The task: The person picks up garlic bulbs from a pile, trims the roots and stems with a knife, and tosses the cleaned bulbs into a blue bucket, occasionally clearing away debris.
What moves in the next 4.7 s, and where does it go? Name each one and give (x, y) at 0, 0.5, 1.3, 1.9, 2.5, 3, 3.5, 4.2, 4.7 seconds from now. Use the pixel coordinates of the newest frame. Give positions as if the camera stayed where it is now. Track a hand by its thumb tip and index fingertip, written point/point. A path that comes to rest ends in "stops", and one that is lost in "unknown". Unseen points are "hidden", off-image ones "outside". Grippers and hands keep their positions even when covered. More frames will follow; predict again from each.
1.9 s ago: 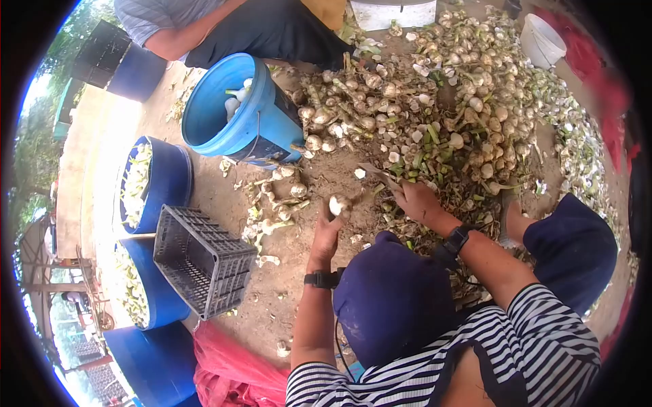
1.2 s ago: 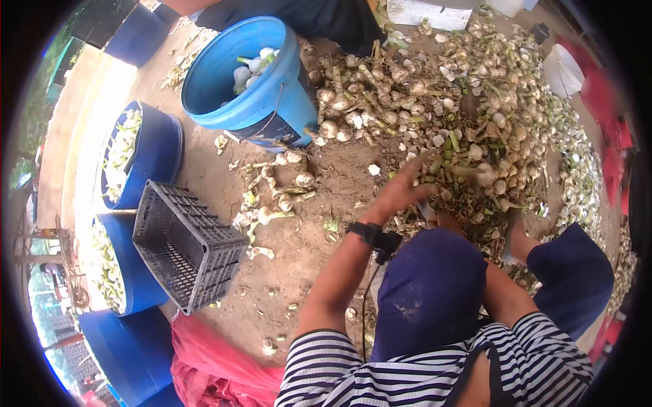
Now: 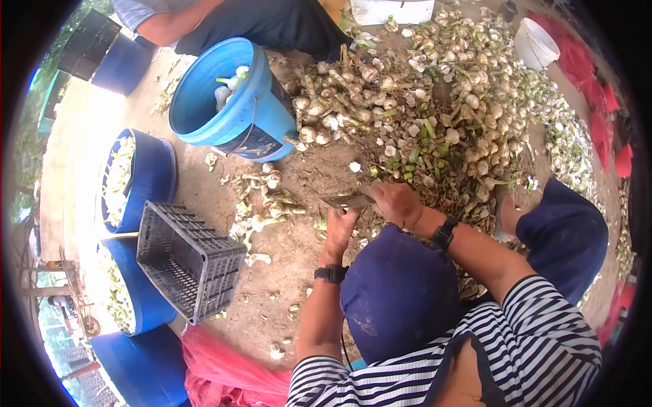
knife: (349, 200) (385, 178) (401, 191) (363, 183) (358, 184) (354, 185) (401, 187) (330, 200) (390, 177)
garlic bulb: (275, 209) (275, 209) (275, 209) (328, 194) (350, 219) (337, 215) hidden hidden hidden
garlic bulb: (257, 222) (257, 222) (257, 222) (257, 222) (257, 222) (257, 222) (257, 222) (334, 198) (342, 202)
left hand: (359, 204)/(362, 202) (357, 221)/(339, 192) (323, 182)/(291, 175) (339, 198)/(328, 188) (360, 225)/(354, 210) (334, 214)/(333, 205) (303, 182)/(277, 183) (347, 203)/(343, 199) (356, 216)/(341, 190)
right hand: (369, 203)/(371, 194) (397, 192)/(400, 190) (412, 206)/(416, 204) (372, 193)/(377, 189) (387, 196)/(389, 191) (361, 190)/(360, 183) (411, 202)/(411, 194) (357, 203)/(351, 192) (397, 186)/(402, 184)

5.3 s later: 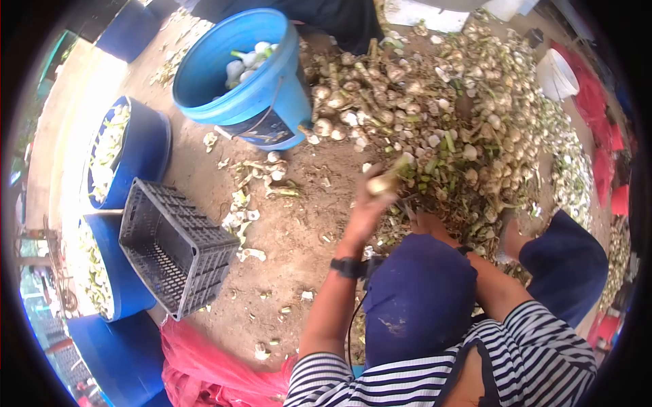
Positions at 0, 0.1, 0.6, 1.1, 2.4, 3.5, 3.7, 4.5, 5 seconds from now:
knife: (410, 210) (411, 207) (417, 192) (364, 201) hidden (395, 186) (386, 201) (398, 190) (426, 202)
garlic bulb: (380, 186) (446, 170) hidden hidden hidden hidden hidden hidden hidden
garlic bulb: (277, 173) (277, 173) (279, 173) (361, 201) (396, 188) hidden hidden hidden hidden
garlic bulb: hidden hidden hidden hidden hidden (376, 190) (377, 202) (358, 207) hidden
left hand: (398, 195)/(377, 167) (426, 196)/(412, 154) (297, 180)/(290, 173) (369, 204)/(370, 200) (411, 203)/(400, 175) (388, 194)/(383, 189) (396, 208)/(392, 199) (367, 208)/(368, 202) (314, 160)/(295, 144)
right hand: (414, 223)/(418, 223) (412, 222)/(415, 221) (427, 212)/(431, 213) (387, 210)/(390, 202) (419, 220)/(421, 217) (408, 196)/(411, 189) (407, 202)/(409, 196) (414, 203)/(418, 202) (438, 217)/(441, 215)

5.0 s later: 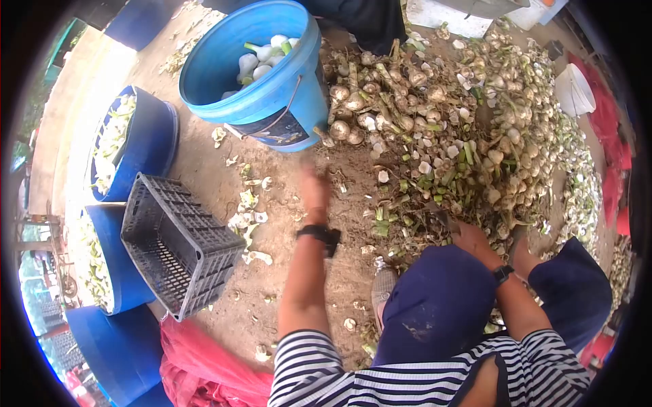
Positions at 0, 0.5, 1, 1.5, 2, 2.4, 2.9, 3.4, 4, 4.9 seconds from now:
knife: (442, 217) (460, 200) (596, 298) (563, 225) (580, 281) (514, 237) (534, 221) (504, 210) (487, 248) (504, 234)
garlic bulb: hidden (302, 182) (605, 296) (600, 329) (559, 320) (523, 273) hidden hidden hidden hidden
garlic bulb: hidden hidden hidden hidden hidden hidden (406, 141) (385, 163) (483, 240) (464, 261)
left hand: (329, 166)/(310, 148) (304, 184)/(303, 176) (601, 314)/(600, 280) (593, 342)/(599, 322) (571, 303)/(569, 298) (531, 271)/(531, 255) (423, 145)/(397, 129) (385, 165)/(378, 149) (493, 251)/(481, 240) (467, 256)/(465, 245)
right hand: (453, 233)/(456, 230) (466, 223)/(469, 216) (589, 307)/(592, 295) (553, 245)/(554, 237) (574, 288)/(574, 280) (512, 251)/(512, 251) (525, 235)/(522, 237) (497, 225)/(494, 228) (494, 262)/(502, 252) (510, 256)/(508, 247)

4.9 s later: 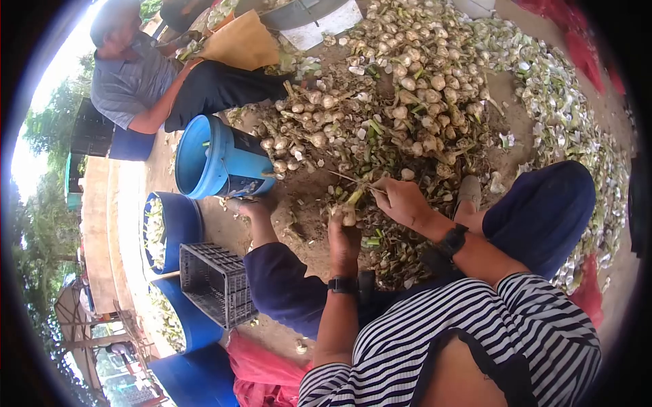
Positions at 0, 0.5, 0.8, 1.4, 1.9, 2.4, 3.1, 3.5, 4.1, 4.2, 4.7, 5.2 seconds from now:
knife: (357, 181) (400, 191) (402, 182) (362, 190) (388, 176) (403, 194) (395, 179) (387, 173) (356, 217) (358, 218) (362, 184) (398, 199)
garlic bulb: (344, 215) (417, 109) hidden hidden hidden hidden hidden hidden hidden hidden hidden hidden
garlic bulb: hidden hidden (336, 154) (357, 194) (358, 204) (349, 189) hidden hidden hidden hidden hidden hidden
garlic bulb: hidden hidden hidden hidden (317, 137) (317, 137) (314, 131) (345, 171) (353, 213) (353, 215) (329, 224) (314, 176)
left hand: (338, 211)/(343, 203) (387, 158)/(375, 135) (340, 169)/(347, 156) (368, 192)/(365, 187) (370, 219)/(360, 193) (350, 190)/(353, 179) (323, 145)/(316, 132) (352, 179)/(349, 174) (360, 221)/(353, 208) (364, 223)/(354, 208) (331, 229)/(325, 213) (298, 170)/(315, 165)
right hand: (377, 194)/(379, 187) (404, 203)/(410, 207) (406, 197)/(411, 199) (383, 196)/(385, 190) (398, 192)/(400, 188) (404, 204)/(409, 203) (398, 191)/(403, 194) (393, 190)/(398, 191) (375, 219)/(376, 209) (375, 219)/(376, 209) (378, 199)/(382, 196) (401, 209)/(403, 208)

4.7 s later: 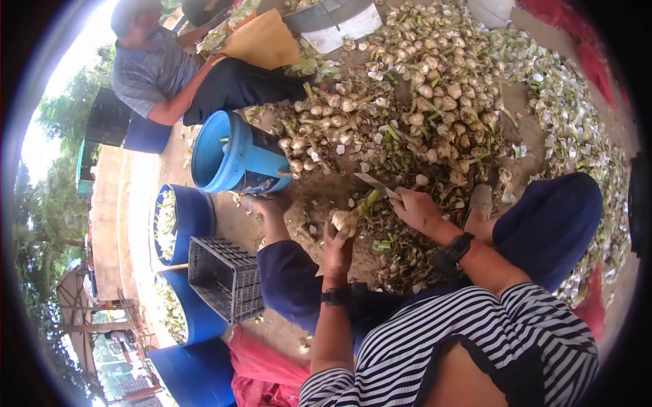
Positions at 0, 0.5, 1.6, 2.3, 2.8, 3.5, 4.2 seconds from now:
knife: (378, 186) (411, 204) (398, 179) (427, 185) (368, 186) (408, 197) (406, 191)
garlic bulb: (344, 222) (332, 174) hidden hidden hidden hidden hidden
garlic bulb: hidden hidden (358, 174) (387, 212) (357, 219) (371, 166) hidden
left hand: (346, 227)/(340, 212) (316, 169)/(333, 165) (365, 181)/(358, 170) (394, 220)/(388, 206) (352, 216)/(358, 212) (378, 163)/(369, 155) (333, 177)/(329, 174)
right hand: (392, 201)/(396, 198) (414, 214)/(416, 213) (405, 192)/(410, 193) (428, 195)/(428, 197) (389, 199)/(391, 196) (410, 207)/(414, 204) (410, 204)/(414, 203)

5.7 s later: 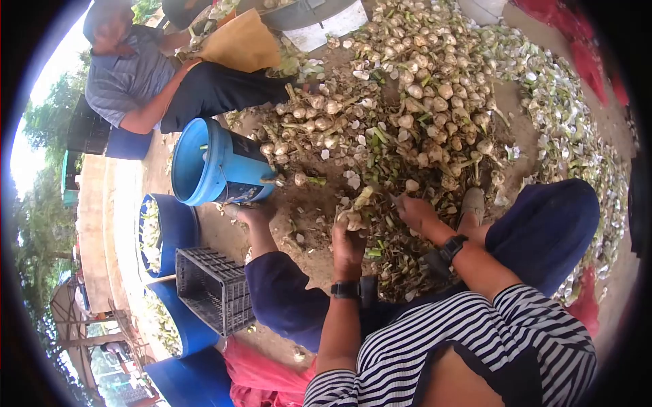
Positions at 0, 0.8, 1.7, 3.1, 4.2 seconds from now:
knife: (395, 201) (394, 194) hidden (394, 200) (413, 198)
garlic bulb: (300, 179) (311, 168) (384, 232) hidden hidden
garlic bulb: (279, 180) (279, 180) (279, 180) (274, 177) (382, 217)
left hand: (344, 215)/(351, 214) (322, 173)/(307, 171) (391, 246)/(379, 216) (282, 183)/(279, 178) (390, 233)/(382, 203)
right hand: (398, 208)/(401, 205) (400, 208)/(407, 210) (416, 209)/(419, 206) (399, 213)/(405, 213) (415, 207)/(416, 202)

